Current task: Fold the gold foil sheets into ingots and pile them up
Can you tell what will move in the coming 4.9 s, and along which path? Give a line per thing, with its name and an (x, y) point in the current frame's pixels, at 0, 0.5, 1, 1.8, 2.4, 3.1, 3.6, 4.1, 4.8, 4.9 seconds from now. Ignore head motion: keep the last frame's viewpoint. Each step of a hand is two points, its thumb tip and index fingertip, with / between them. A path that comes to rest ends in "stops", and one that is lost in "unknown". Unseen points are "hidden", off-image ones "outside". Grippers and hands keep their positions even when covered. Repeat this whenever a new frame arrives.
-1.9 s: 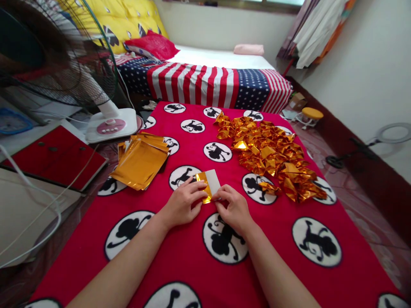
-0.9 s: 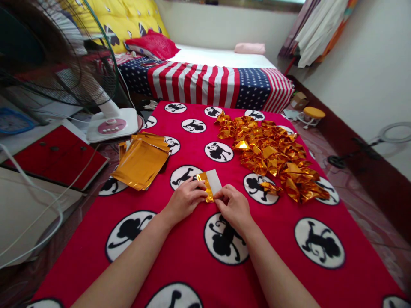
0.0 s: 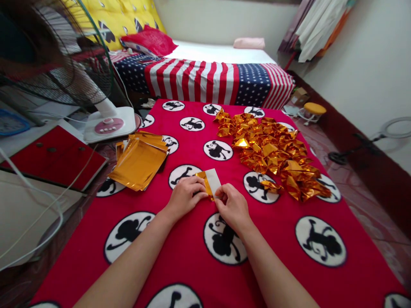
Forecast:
left hand: (208, 194)/(206, 194) (210, 198)/(207, 196) (210, 193)/(207, 195) (209, 193)/(206, 195) (209, 192)/(206, 195) (209, 192)/(205, 195) (207, 190)/(206, 191) (205, 190)/(205, 191) (206, 182)/(208, 185) (206, 183)/(210, 187)
right hand: (219, 199)/(217, 197) (219, 200)/(217, 197) (219, 198)/(218, 198) (219, 198)/(218, 198) (219, 198)/(216, 199) (219, 199)/(210, 199) (219, 200)/(211, 202) (211, 190)/(217, 192) (225, 191)/(223, 185) (226, 193)/(224, 187)

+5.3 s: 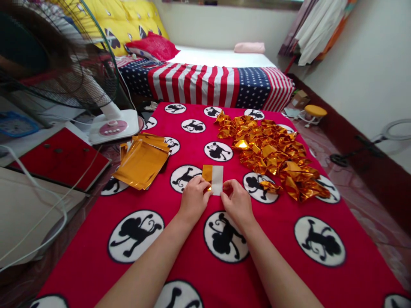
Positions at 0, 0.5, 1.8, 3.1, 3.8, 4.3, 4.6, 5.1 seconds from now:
right hand: (225, 193)/(224, 188) (228, 196)/(221, 187) (213, 190)/(211, 190) (217, 185)/(216, 189) (216, 185)/(217, 188) (216, 184)/(217, 189) (216, 185)/(217, 188) (220, 184)/(221, 187)

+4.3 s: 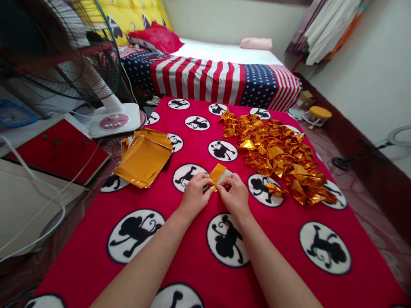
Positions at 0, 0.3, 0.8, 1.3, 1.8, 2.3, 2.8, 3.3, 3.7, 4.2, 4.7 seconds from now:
right hand: (220, 185)/(220, 189) (220, 185)/(220, 189) (224, 185)/(225, 188) (221, 183)/(224, 185) (226, 181)/(225, 181) (225, 182)/(222, 180) (216, 184)/(217, 186) (216, 184)/(217, 186) (217, 184)/(217, 186) (218, 188)/(218, 186) (218, 187)/(219, 188)

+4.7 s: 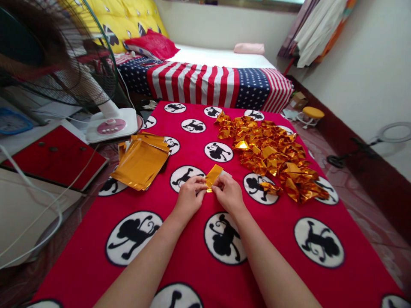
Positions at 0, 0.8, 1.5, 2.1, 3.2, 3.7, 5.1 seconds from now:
gold foil sheet with white backing: (214, 177) (214, 176) (215, 177) (217, 188) (213, 193) (213, 194) (210, 190)
left hand: (205, 189)/(210, 189) (209, 188)/(212, 186) (209, 189)/(213, 187) (204, 187)/(211, 187) (200, 183)/(204, 184) (205, 185)/(201, 186) (210, 188)/(211, 183)
right hand: (215, 187)/(216, 189) (214, 186)/(215, 188) (226, 181)/(223, 181) (220, 176)/(218, 176) (208, 189)/(215, 183) (210, 188)/(215, 183) (220, 194)/(212, 194)

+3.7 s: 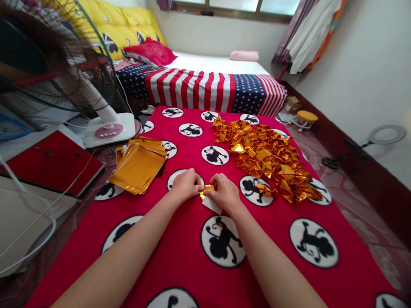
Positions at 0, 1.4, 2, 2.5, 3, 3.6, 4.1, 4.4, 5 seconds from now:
gold foil sheet with white backing: (210, 197) (207, 193) (206, 187) (204, 186) stops
left hand: (202, 187)/(198, 189) (206, 190)/(208, 186) (208, 197)/(212, 199) (204, 203)/(210, 200) (201, 201)/(203, 201) (201, 201)/(201, 204) (201, 199)/(200, 202) (201, 199)/(200, 202) (200, 198)/(199, 196)
right hand: (207, 191)/(212, 186) (217, 197)/(209, 197) (220, 191)/(211, 186) (218, 200)/(207, 194) (212, 197)/(207, 196) (207, 193)/(209, 195) stops

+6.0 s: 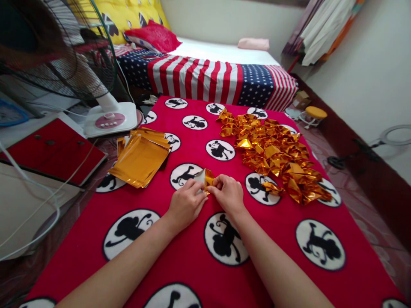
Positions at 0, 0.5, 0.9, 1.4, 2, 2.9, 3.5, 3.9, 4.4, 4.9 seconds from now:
left hand: (207, 197)/(207, 197) (203, 201)/(210, 199) (207, 203)/(215, 197) (204, 204)/(215, 194) (199, 196)/(212, 193) (201, 194)/(210, 194) (204, 191)/(207, 193) (203, 189)/(204, 194) (203, 190)/(202, 193) (206, 191)/(206, 194)
right hand: (210, 187)/(215, 188) (212, 186)/(213, 188) (208, 180)/(214, 181) (214, 186)/(215, 184) (214, 190)/(211, 192) (215, 197)/(211, 192) (214, 193)/(211, 193) stops

